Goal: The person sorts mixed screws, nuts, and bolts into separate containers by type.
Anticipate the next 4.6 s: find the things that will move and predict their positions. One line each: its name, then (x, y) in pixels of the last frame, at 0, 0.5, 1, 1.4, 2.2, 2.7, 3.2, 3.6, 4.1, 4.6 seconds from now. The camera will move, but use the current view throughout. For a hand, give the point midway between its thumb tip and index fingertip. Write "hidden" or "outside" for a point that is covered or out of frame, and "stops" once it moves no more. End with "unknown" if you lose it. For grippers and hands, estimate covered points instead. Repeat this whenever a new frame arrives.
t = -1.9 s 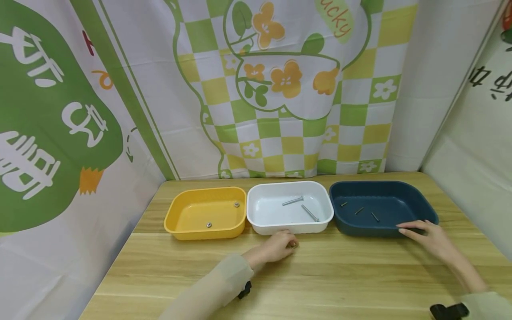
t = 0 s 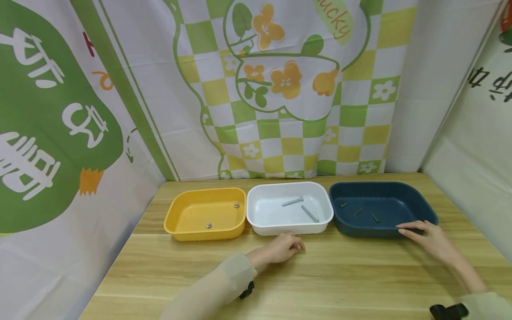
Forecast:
small dark screw: (303, 252) (310, 250) (316, 248) (321, 246) (332, 240) (339, 233) (345, 226) (348, 221) (351, 218) (352, 215)
left hand: (304, 248) (311, 247) (318, 246) (323, 244) (335, 238) (342, 231) (347, 224) (350, 220) (353, 216) (354, 215)

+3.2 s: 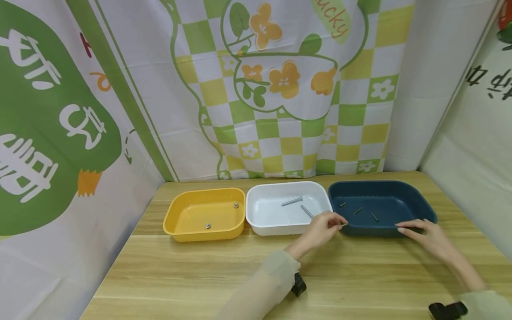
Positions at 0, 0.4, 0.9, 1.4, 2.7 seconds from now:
small dark screw: (344, 225) (347, 220) (351, 217) stops
left hand: (346, 224) (349, 219) (353, 215) (353, 214) (337, 216)

